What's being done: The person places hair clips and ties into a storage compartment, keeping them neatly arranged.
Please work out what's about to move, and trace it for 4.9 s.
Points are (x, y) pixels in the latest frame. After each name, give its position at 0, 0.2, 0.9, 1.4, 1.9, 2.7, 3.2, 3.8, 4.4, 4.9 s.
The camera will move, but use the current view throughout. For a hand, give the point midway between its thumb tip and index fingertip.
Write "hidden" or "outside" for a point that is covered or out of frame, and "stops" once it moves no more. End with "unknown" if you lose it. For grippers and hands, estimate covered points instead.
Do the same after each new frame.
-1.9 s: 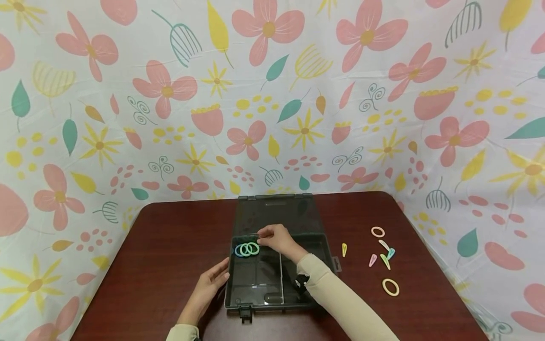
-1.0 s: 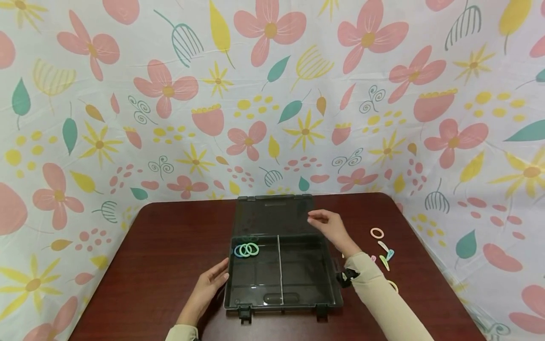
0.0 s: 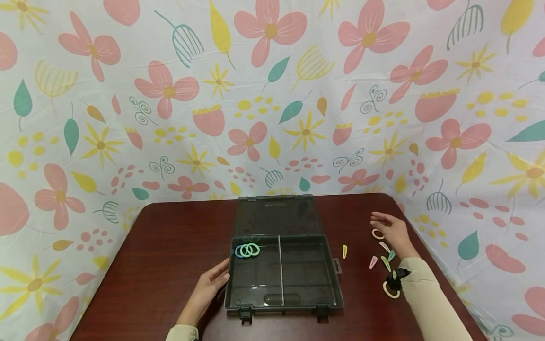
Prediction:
peach hair tie: (378, 234) (378, 234) (378, 234) (375, 235) (374, 234) (377, 237) (370, 228) (344, 219) (315, 220) (289, 226)
right hand: (381, 218) (388, 219) (389, 230) (388, 234) (385, 236) (389, 233) (382, 225) (359, 217) (329, 217) (302, 223)

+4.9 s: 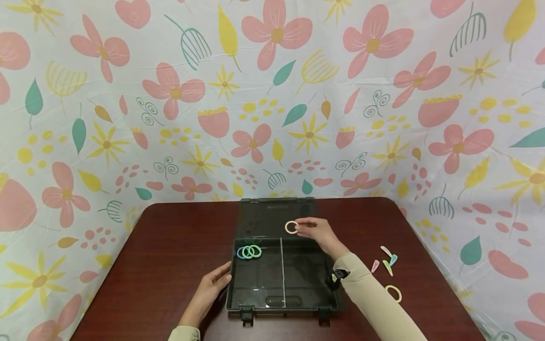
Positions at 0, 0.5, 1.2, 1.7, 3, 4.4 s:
peach hair tie: (292, 227) (271, 236) (259, 245) (258, 247) (261, 251) (261, 251)
right hand: (305, 225) (284, 233) (270, 242) (269, 244) (275, 240) (358, 243)

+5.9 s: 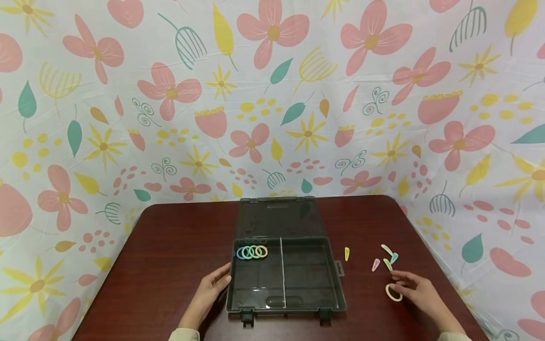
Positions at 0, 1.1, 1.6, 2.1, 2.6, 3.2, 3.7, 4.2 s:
yellow hair tie: (393, 293) (397, 293) (391, 285) (375, 271) (354, 256) (318, 245) (291, 239) (272, 242)
right hand: (400, 280) (407, 289) (400, 279) (385, 264) (367, 250) (330, 242) (304, 236) (285, 238)

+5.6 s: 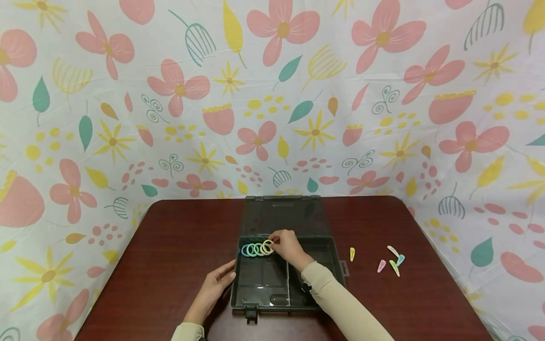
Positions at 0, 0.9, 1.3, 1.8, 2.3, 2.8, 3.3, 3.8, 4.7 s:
yellow snap hair clip: (352, 254) (352, 254) (352, 254) (352, 254) (352, 254) (352, 254) (352, 253) (351, 252) (336, 231)
right hand: (277, 243) (282, 240) (296, 232) (326, 229) (358, 235) (364, 247) (361, 252) (361, 252) (345, 227)

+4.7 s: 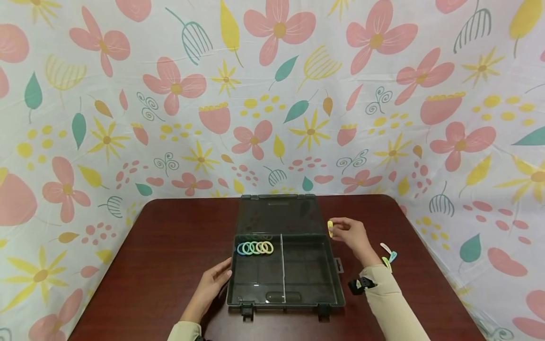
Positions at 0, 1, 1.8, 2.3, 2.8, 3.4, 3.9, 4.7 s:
yellow snap hair clip: (330, 228) (292, 245) (290, 249) (287, 251) stops
right hand: (340, 225) (302, 242) (299, 247) (296, 249) (295, 248) (296, 248) (308, 231) (374, 244)

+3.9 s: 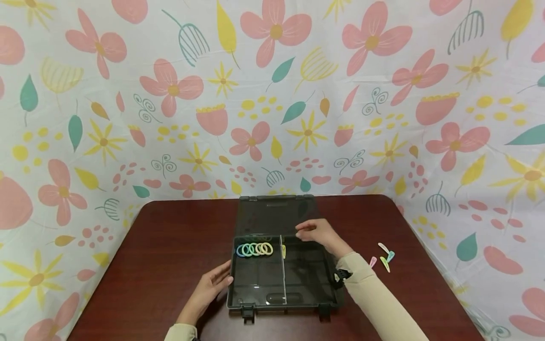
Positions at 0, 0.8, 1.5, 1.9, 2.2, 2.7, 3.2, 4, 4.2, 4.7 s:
pink snap hair clip: (373, 261) (373, 261) (373, 261) (371, 261) (370, 259) (366, 255) (347, 241) (309, 239) (303, 243) (293, 247)
right hand: (306, 231) (372, 244) (385, 259) (383, 259) (382, 257) (376, 252) (356, 238) (318, 238) (311, 241) (302, 245)

